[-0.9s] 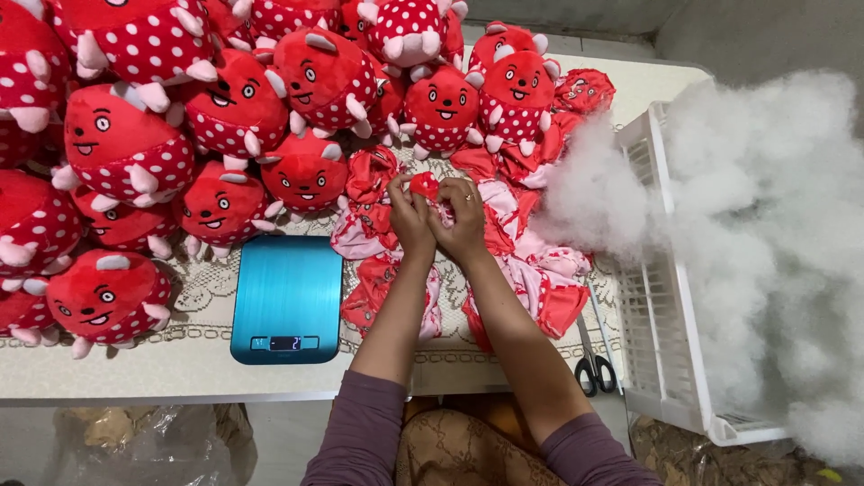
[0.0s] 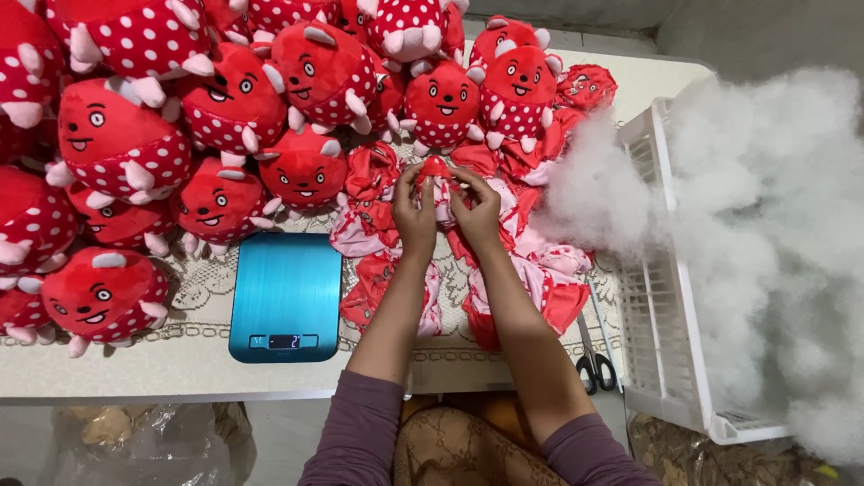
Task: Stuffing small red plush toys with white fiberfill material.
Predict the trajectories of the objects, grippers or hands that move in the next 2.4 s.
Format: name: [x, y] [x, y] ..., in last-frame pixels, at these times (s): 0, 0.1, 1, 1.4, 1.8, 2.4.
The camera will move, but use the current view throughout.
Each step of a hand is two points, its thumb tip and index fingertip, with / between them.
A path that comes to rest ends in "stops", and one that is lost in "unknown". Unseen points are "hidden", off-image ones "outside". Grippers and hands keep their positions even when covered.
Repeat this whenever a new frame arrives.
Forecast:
left hand: [427, 180]/[421, 167] [426, 182]/[423, 168] [450, 193]/[438, 178] [434, 190]/[427, 186] [443, 188]/[438, 190] [429, 183]/[422, 181]
right hand: [449, 194]/[447, 172] [443, 192]/[445, 180] [456, 177]/[458, 167] [437, 198]/[441, 177] [453, 186]/[453, 177] [462, 176]/[447, 175]

